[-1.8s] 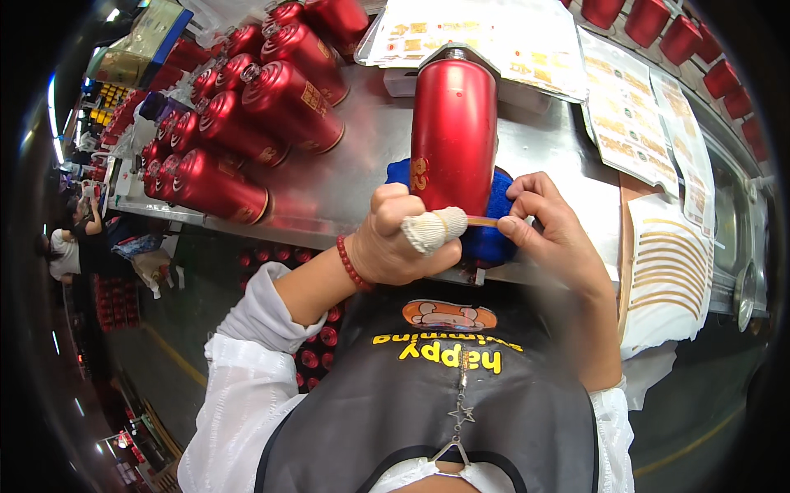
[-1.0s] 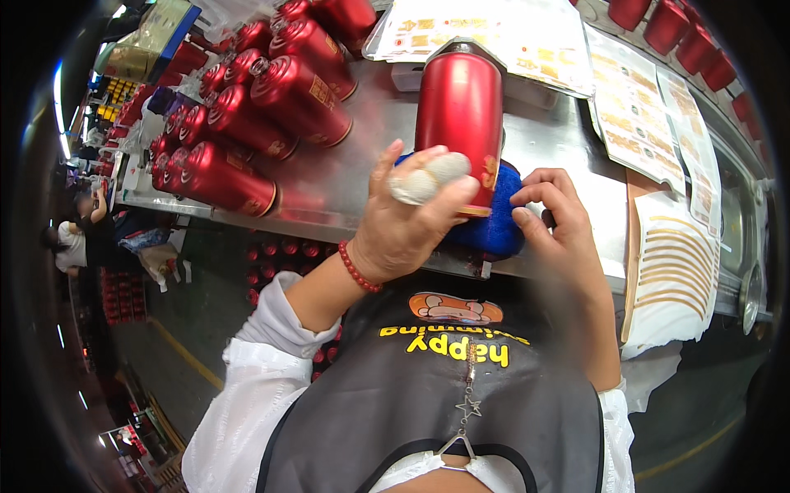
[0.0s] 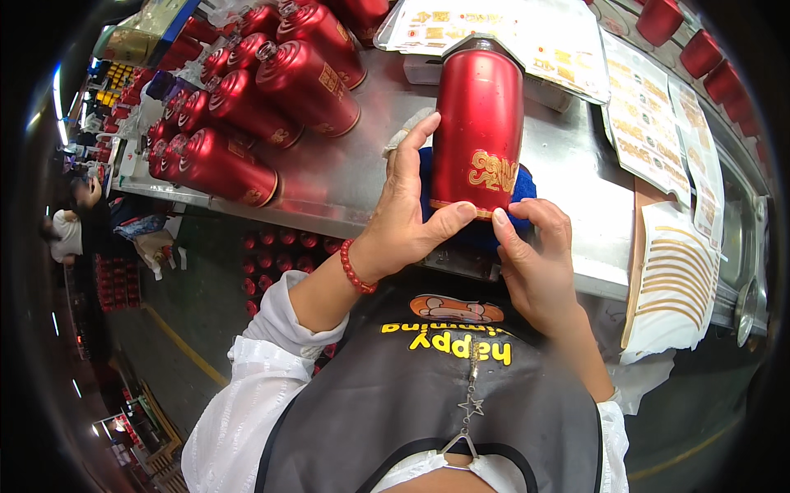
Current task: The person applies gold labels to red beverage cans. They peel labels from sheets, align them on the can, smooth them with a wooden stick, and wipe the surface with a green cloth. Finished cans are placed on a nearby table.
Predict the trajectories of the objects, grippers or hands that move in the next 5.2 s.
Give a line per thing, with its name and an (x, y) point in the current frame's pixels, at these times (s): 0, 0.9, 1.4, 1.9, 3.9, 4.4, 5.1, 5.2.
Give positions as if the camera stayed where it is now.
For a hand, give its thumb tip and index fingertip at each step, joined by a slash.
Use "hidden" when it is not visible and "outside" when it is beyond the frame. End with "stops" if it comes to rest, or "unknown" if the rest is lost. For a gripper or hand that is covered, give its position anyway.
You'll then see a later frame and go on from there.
left hand: (475, 210)/(432, 118) (424, 233)/(432, 197) (458, 229)/(490, 233) (438, 223)/(423, 151) (488, 227)/(433, 106) (493, 121)/(440, 66) (480, 109)/(451, 70) (480, 107)/(451, 69)

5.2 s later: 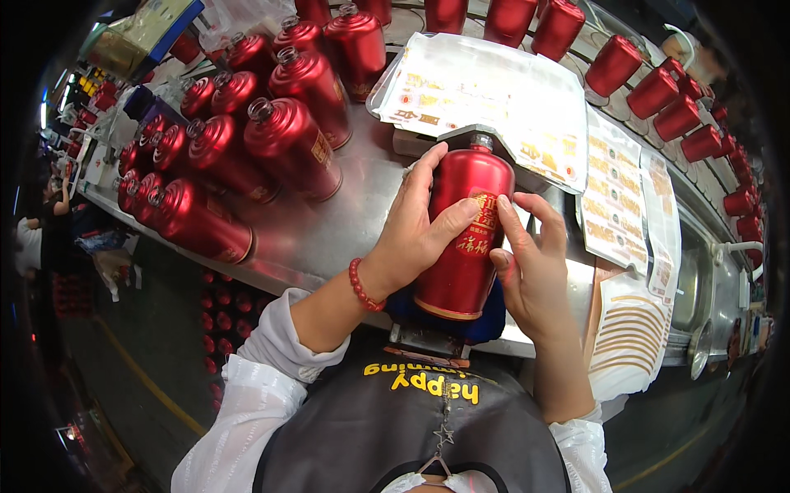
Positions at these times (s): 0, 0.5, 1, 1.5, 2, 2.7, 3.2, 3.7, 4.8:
left hand: (471, 205)/(443, 152) (472, 203)/(447, 155) (471, 210)/(445, 152) (466, 211)/(442, 153) (470, 217)/(445, 151) (470, 226)/(440, 152) (467, 189)/(451, 148) (469, 192)/(454, 149) (456, 207)/(479, 151)
right hand: (492, 249)/(496, 204) (490, 248)/(499, 197) (489, 254)/(493, 207) (491, 258)/(495, 209) (492, 256)/(494, 210) (495, 257)/(492, 210) (490, 263)/(482, 220) (497, 258)/(492, 215) (493, 233)/(502, 221)

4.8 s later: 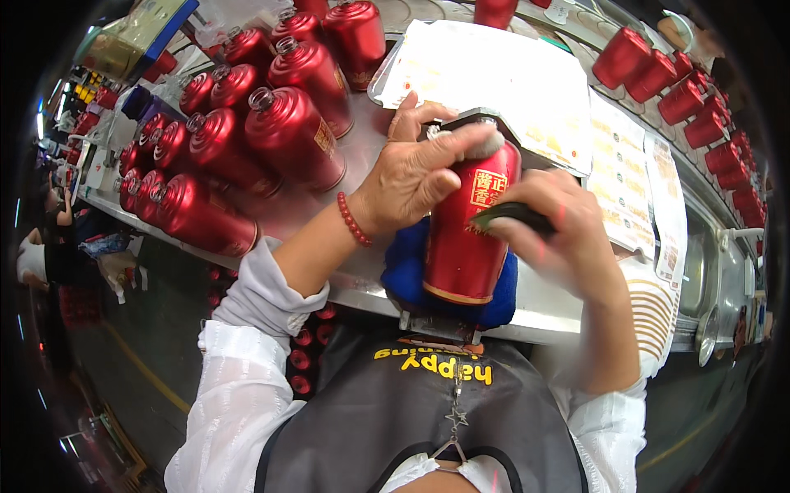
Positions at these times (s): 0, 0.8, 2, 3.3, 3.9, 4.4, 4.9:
red bottle with gold labels: (472, 219) (473, 215) (381, 182) (277, 250) (121, 223) (152, 186) (150, 186)
green scraper: (509, 219) (477, 279) (524, 238) (457, 245) hidden hidden hidden
left hand: (466, 188)/(486, 133) (454, 163)/(471, 131) (354, 104)/(333, 102) (194, 267)/(181, 258) (87, 218)/(88, 228) (119, 168)/(115, 177) (121, 162)/(115, 175)
right hand: (503, 215)/(512, 203) (489, 270)/(493, 255) (520, 222)/(517, 205) (478, 238)/(446, 227) (407, 235)/(389, 226) (409, 237)/(391, 226) (401, 247)/(377, 236)

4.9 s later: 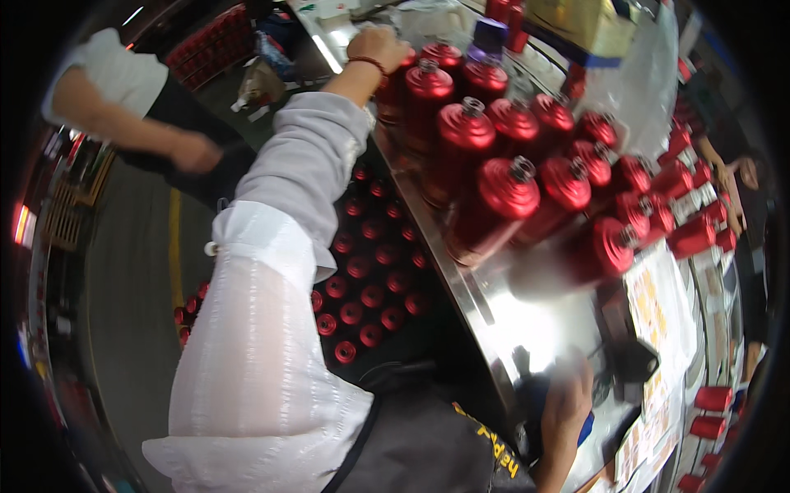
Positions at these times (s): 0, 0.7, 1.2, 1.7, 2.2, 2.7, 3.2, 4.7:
plain red bottle: hidden (702, 250) (698, 264) (702, 300) (719, 362) (590, 412) (597, 401) (615, 401)
left hand: (407, 43)/(384, 41) (493, 123)/(501, 96) (595, 371)/(598, 367) (604, 365)/(604, 360) (617, 372)/(627, 361) (634, 393)/(628, 397) (639, 386)/(633, 385) (549, 432)/(608, 395)
right hand: (560, 380)/(561, 363) (689, 336)/(693, 323) (727, 263)/(730, 254) (727, 295)/(731, 298) unknown

